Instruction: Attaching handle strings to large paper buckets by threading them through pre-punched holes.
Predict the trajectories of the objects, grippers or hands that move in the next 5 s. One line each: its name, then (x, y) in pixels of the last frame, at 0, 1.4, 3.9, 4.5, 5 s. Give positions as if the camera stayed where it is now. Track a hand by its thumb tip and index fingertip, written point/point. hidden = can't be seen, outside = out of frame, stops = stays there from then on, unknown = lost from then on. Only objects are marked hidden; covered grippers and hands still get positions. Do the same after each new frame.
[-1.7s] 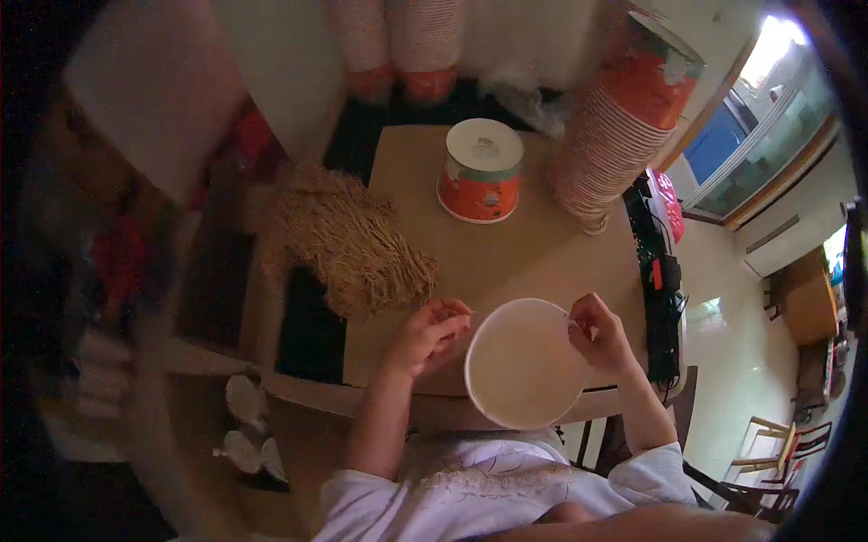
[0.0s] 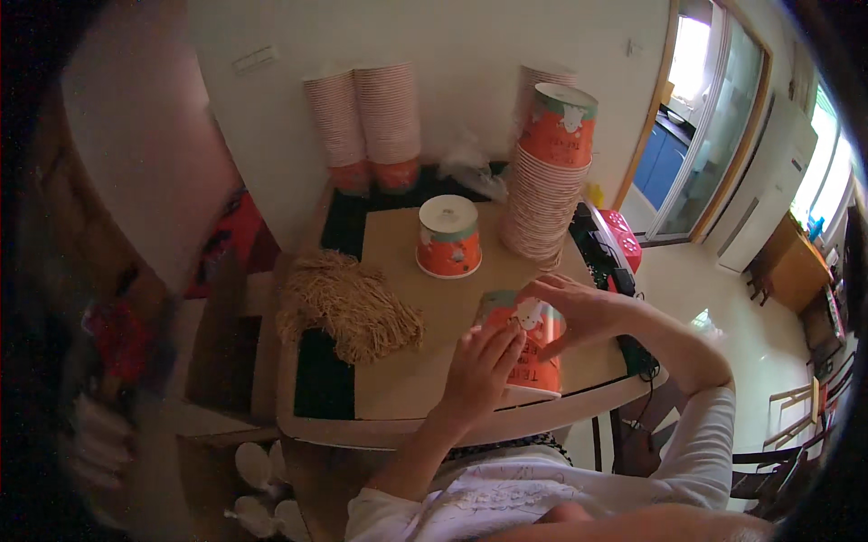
orange paper bucket: (522, 344) (567, 92) (558, 123) stops
orange paper bucket: (448, 237) (448, 237) (454, 228) (440, 210) (457, 224)
orange paper bucket: hidden hidden (455, 280) (457, 321) (492, 319)
left hand: (512, 374)/(524, 339) (478, 358)/(469, 338) (424, 282)/(437, 289) (480, 352)/(473, 340) (514, 362)/(517, 352)
right hand: (544, 354)/(521, 303) (601, 86)/(586, 65) (482, 208)/(483, 203) (495, 207)/(488, 212) (490, 244)/(478, 243)

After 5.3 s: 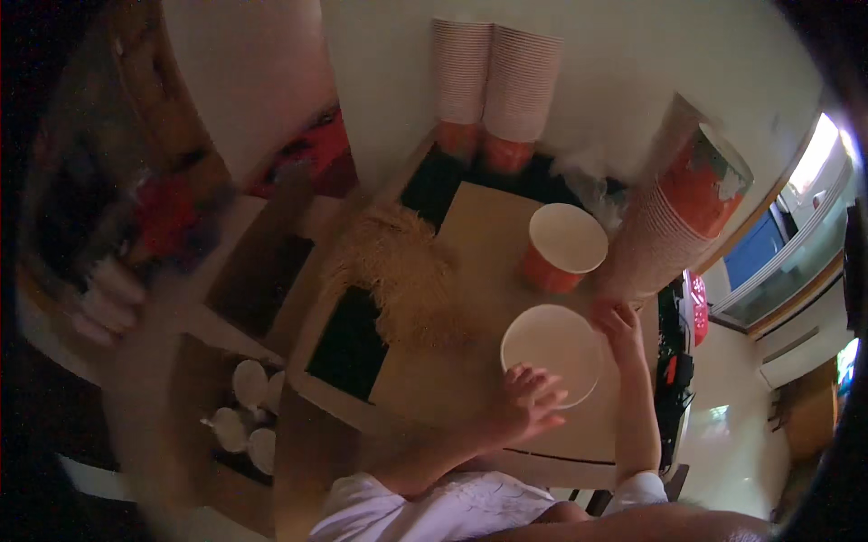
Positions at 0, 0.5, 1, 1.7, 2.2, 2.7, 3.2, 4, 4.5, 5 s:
orange paper bucket: (551, 356) (552, 350) (561, 341) (564, 354) stops
tan handle string: hidden hidden (413, 320) (492, 444) (626, 437) (643, 424) (658, 425) (642, 475) (585, 421) (585, 419)
left hand: (555, 412)/(560, 399) (432, 346)/(430, 340) (426, 320)/(422, 322) (490, 453)/(490, 446) (488, 465)/(484, 464) (464, 481)/(462, 476) (515, 432)/(518, 424) (524, 349)/(529, 339) (576, 372)/(584, 359) (568, 357)/(564, 362)
right hand: (607, 308)/(603, 299) (595, 347)/(600, 332) (602, 322)/(600, 314) (499, 432)/(491, 437) (663, 397)/(656, 401) (682, 378)/(676, 383) (697, 376)/(688, 384) (660, 423)/(648, 433) (595, 380)/(583, 384) (595, 371)/(593, 374)

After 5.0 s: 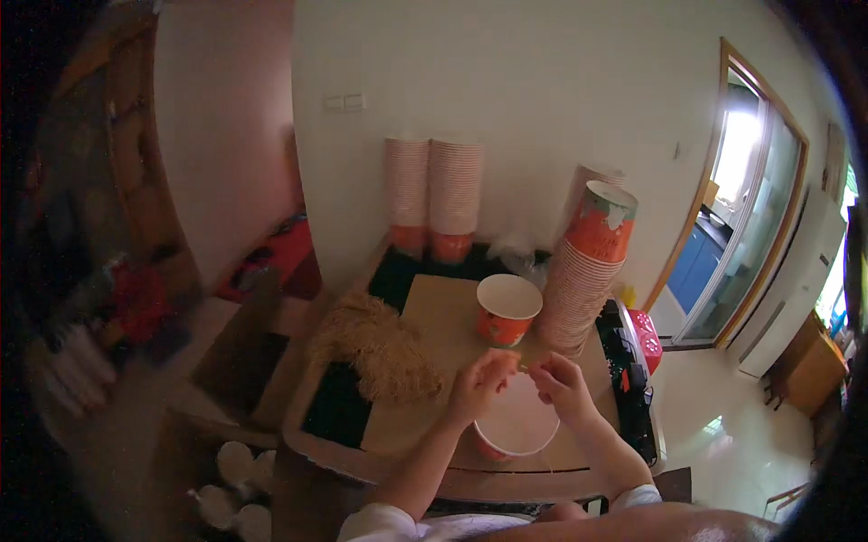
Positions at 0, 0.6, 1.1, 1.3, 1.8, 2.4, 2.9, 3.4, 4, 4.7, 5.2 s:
orange paper bucket: (515, 419) (515, 419) (518, 419) (529, 415) (531, 415) (534, 416) (531, 415) (542, 420) (534, 443) (528, 447) (532, 440)
tan handle string: (541, 411) (540, 430) (543, 448) (542, 447) (511, 431) (503, 407) (579, 392) (505, 386) (519, 396) (515, 393) (510, 394)
left hand: (512, 367)/(510, 372) (509, 365)/(500, 373) (483, 386)/(500, 376) (486, 393)/(501, 383) (493, 393)/(504, 384) (492, 393)/(497, 389) (487, 387)/(491, 389) (502, 387)/(505, 389) (518, 383)/(517, 386) (510, 406)/(509, 406) (508, 399)/(505, 402)
right hand: (536, 370)/(535, 373) (513, 374)/(517, 377) (509, 389)/(505, 389) (504, 393)/(499, 392) (505, 393)/(500, 392) (504, 394)/(500, 398) (504, 413)/(491, 407) (512, 379)/(511, 376) (523, 393)/(521, 399) (530, 373)/(529, 372) (518, 386)/(510, 378)

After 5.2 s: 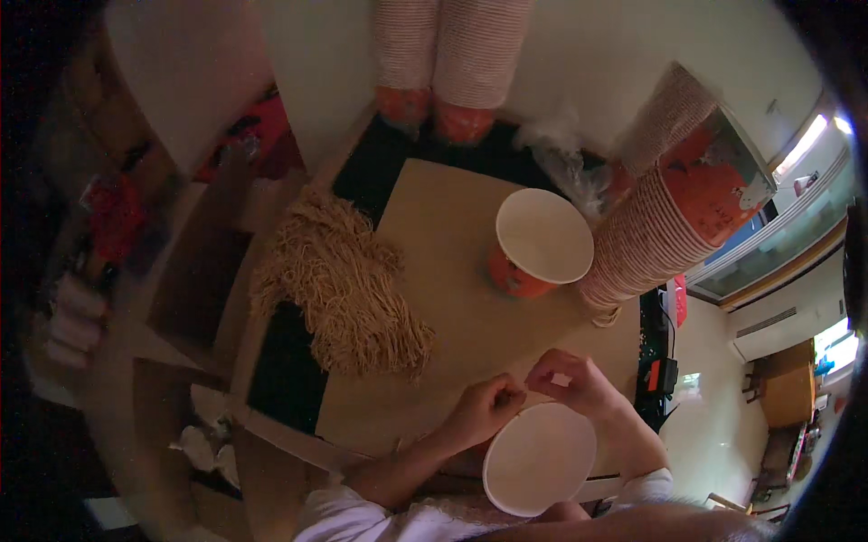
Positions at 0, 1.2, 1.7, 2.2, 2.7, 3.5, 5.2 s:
right hand: (538, 385)/(532, 374) (529, 386)/(527, 383) (529, 396)/(528, 389) (531, 406)/(531, 400) (529, 409)/(524, 400) (522, 399)/(520, 392) (522, 401)/(519, 403)

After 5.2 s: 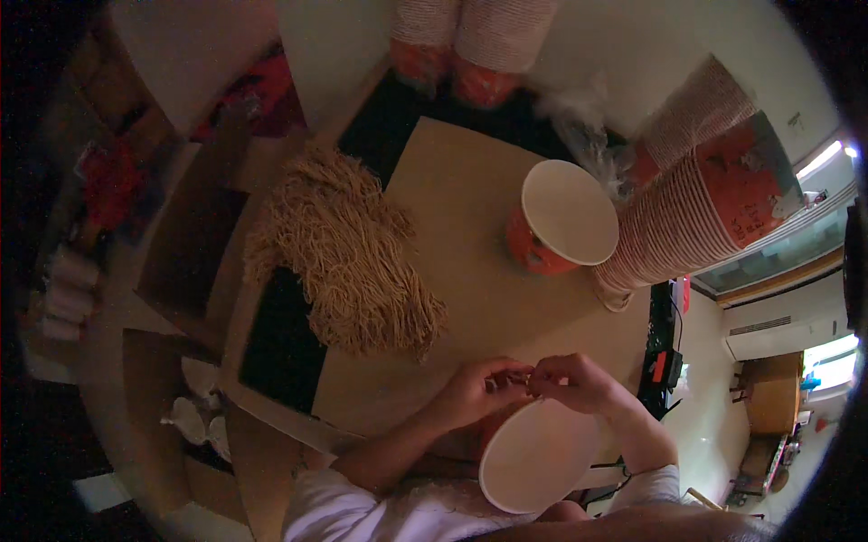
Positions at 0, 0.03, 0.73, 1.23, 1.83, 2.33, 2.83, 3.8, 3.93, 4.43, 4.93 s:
tan handle string: (530, 385) (529, 384) (528, 384) (530, 383) (531, 376) (532, 375) (532, 395) (536, 390) (525, 385) (566, 405) (535, 465)
left hand: (522, 388)/(527, 367) (522, 388)/(527, 369) (514, 378)/(517, 369) (513, 376)/(515, 366) (515, 364)/(514, 357) (514, 364)/(517, 359) (506, 357)/(506, 354) (484, 372)/(487, 362) (484, 385)/(485, 375) (526, 425)/(522, 421) (533, 493)/(545, 491)
right hand: (536, 387)/(532, 388) (535, 387)/(532, 388) (531, 384)/(530, 383) (531, 381)/(530, 380) (538, 369)/(536, 368) (534, 368)/(536, 363) (534, 392)/(535, 389) (579, 419)/(585, 401) (588, 410)/(591, 397) (591, 417)/(599, 404) (543, 449)/(540, 440)

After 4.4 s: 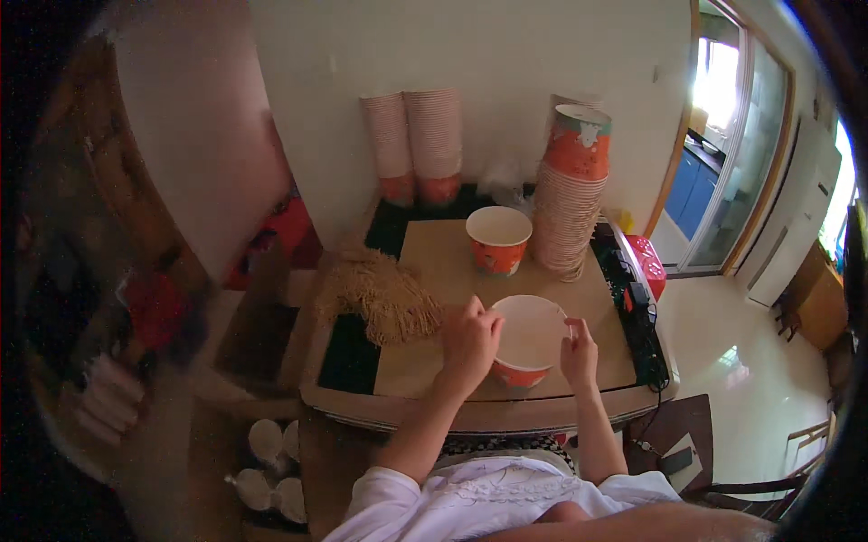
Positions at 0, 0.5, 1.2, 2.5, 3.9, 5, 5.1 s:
tan handle string: (529, 317) (529, 367) (522, 340) (649, 308) (485, 332) stops
left hand: (496, 321)/(492, 320) (539, 389)/(545, 379) (520, 364)/(525, 352) (483, 331)/(481, 321) (472, 328)/(478, 318) (473, 333)/(479, 325) (478, 332)/(485, 321)
right hand: (568, 335)/(570, 325) (531, 356)/(529, 355) (519, 329)/(520, 342) (697, 250)/(691, 247) (489, 336)/(490, 337) stops

